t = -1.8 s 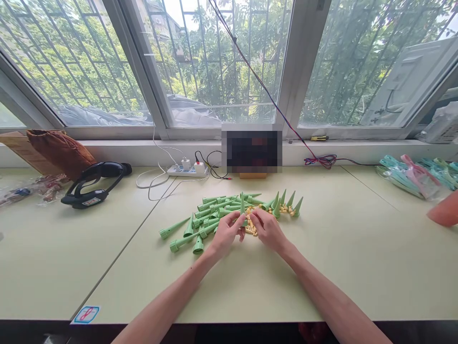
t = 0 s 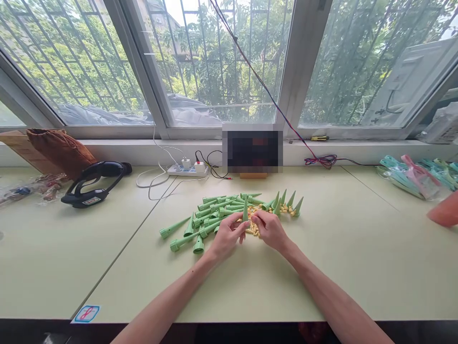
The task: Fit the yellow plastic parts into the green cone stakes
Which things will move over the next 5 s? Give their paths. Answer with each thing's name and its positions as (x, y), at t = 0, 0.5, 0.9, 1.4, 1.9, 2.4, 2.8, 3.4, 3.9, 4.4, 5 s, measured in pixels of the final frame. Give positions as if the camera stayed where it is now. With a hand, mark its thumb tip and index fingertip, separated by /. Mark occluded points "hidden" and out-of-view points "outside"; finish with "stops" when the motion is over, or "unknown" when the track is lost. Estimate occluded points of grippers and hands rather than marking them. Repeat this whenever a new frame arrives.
left hand: (252, 223)/(255, 219) (251, 224)/(254, 224) (254, 223)/(254, 216) (248, 216)/(250, 222) (252, 223)/(253, 221) (255, 227)/(252, 226) (254, 228)/(253, 222) (254, 229)/(254, 220) (256, 229)/(256, 221) (255, 227)/(259, 224) (256, 229)/(260, 229)
right hand: (254, 216)/(256, 226) (253, 215)/(259, 229) (253, 213)/(258, 226) (252, 217)/(248, 218) (253, 216)/(252, 222) (254, 215)/(258, 225) (255, 214)/(261, 226) (256, 213)/(262, 227) (256, 213)/(263, 227) (250, 222)/(259, 233) (250, 225)/(259, 234)

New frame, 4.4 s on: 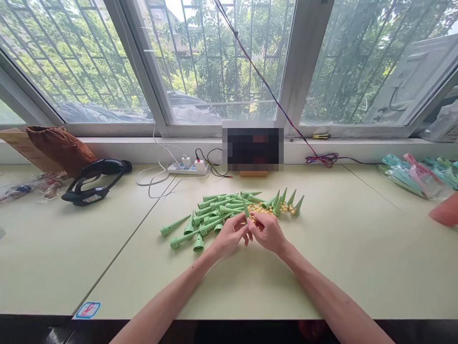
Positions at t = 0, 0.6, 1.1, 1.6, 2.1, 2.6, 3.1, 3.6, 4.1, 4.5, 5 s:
green cone stake: (248, 214) (248, 215) (248, 214) (248, 215) (249, 217) (249, 217) (246, 213) (245, 217) (242, 229) (241, 233) (241, 235)
left hand: (255, 225)/(259, 223) (256, 227)/(260, 227) (258, 229)/(259, 230) (257, 230)/(255, 236) (257, 229)/(257, 237) (257, 231)/(258, 237) (253, 227)/(253, 228) (250, 226)/(248, 204) (247, 234)/(248, 229) (247, 238)/(243, 234) (240, 217)/(240, 222)
right hand: (250, 220)/(259, 231) (250, 223)/(259, 232) (251, 224)/(259, 233) (252, 226)/(258, 232) (253, 228)/(258, 233) (253, 226)/(259, 233) (249, 221)/(259, 230) (249, 217)/(259, 228) (257, 209)/(263, 221) (256, 210)/(259, 220) (250, 221)/(248, 224)

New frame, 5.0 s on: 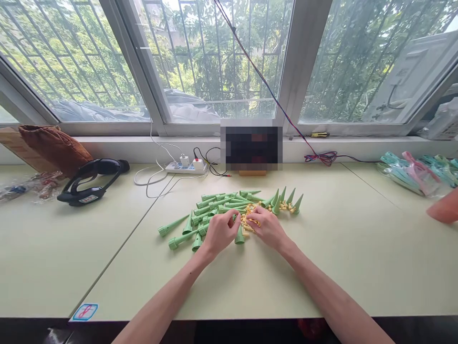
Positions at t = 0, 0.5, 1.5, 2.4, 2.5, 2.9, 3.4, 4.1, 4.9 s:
green cone stake: (240, 234) (240, 235) (240, 233) (240, 233) (240, 233) (241, 235) (241, 235) (235, 215) (235, 211)
small yellow plastic part: hidden (245, 220) (244, 215) (244, 216) (244, 216) (252, 208) (252, 206) (254, 205) (248, 209)
left hand: (239, 217)/(239, 221) (243, 219)/(243, 224) (242, 214)/(243, 218) (242, 213)/(242, 220) (243, 213)/(243, 221) (246, 219)/(244, 227) (250, 229)/(244, 239) (238, 213)/(242, 208) (239, 212)/(245, 208)
right hand: (249, 220)/(247, 223) (247, 223)/(248, 230) (249, 216)/(245, 219) (247, 218)/(244, 218) (247, 218)/(244, 219) (255, 209)/(252, 210) (255, 209)/(252, 209) (257, 208)/(254, 207) (250, 214)/(247, 215)

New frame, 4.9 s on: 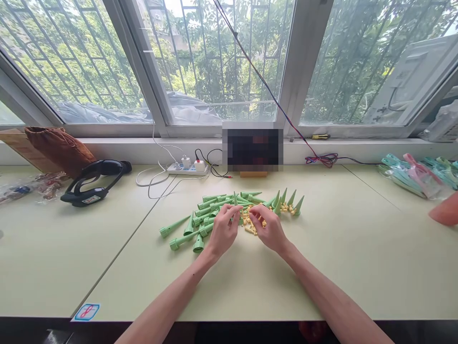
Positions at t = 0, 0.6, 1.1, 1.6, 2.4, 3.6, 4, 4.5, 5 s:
left hand: (240, 213)/(246, 209) (246, 221)/(248, 207) (245, 221)/(248, 211) (246, 223)/(249, 213) (244, 223)/(248, 213) (245, 226)/(250, 216) (245, 222)/(248, 212) stops
right hand: (251, 216)/(248, 216) (251, 216)/(248, 216) (250, 216)/(247, 216) (251, 214)/(257, 227) (249, 216)/(251, 225) (250, 215)/(256, 230) (248, 217)/(248, 219) (250, 215)/(257, 228) (249, 218)/(247, 217)

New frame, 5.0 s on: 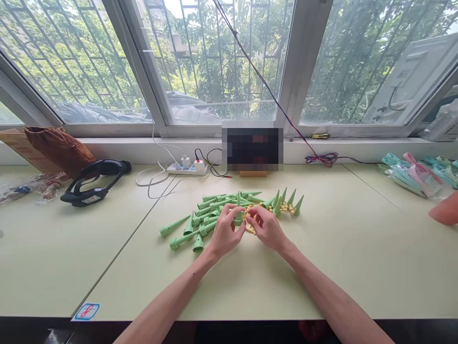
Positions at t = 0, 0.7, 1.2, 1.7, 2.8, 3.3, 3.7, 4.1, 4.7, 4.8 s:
right hand: (248, 217)/(247, 217) (250, 215)/(253, 227) (249, 217)/(249, 223) (250, 215)/(257, 229) (251, 215)/(258, 227) (249, 218)/(246, 218) (250, 218)/(248, 220) (251, 218)/(253, 225) (249, 217)/(249, 224) (249, 217)/(249, 223)

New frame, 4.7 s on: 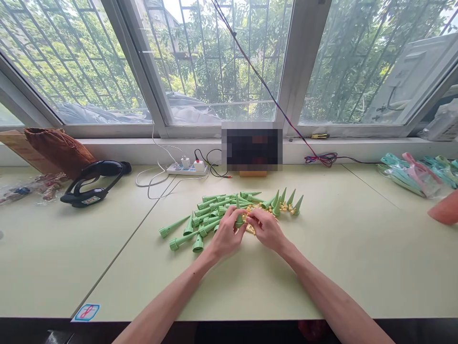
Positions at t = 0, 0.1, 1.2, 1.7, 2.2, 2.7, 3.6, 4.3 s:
green cone stake: (239, 217) (239, 217) (239, 218) (240, 218) (240, 218) (239, 218) (240, 218) (251, 226)
left hand: (246, 223)/(249, 215) (245, 223)/(248, 215) (246, 225)/(247, 218) (246, 225)/(247, 218) (246, 225)/(247, 218) (245, 225)/(246, 218) (246, 224)/(247, 217) (255, 238)/(254, 209)
right hand: (249, 218)/(249, 224) (249, 218)/(249, 224) (250, 219)/(253, 226) (250, 219)/(255, 227) (250, 219)/(253, 227) (249, 219)/(253, 228) (248, 218)/(253, 227) (253, 210)/(262, 222)

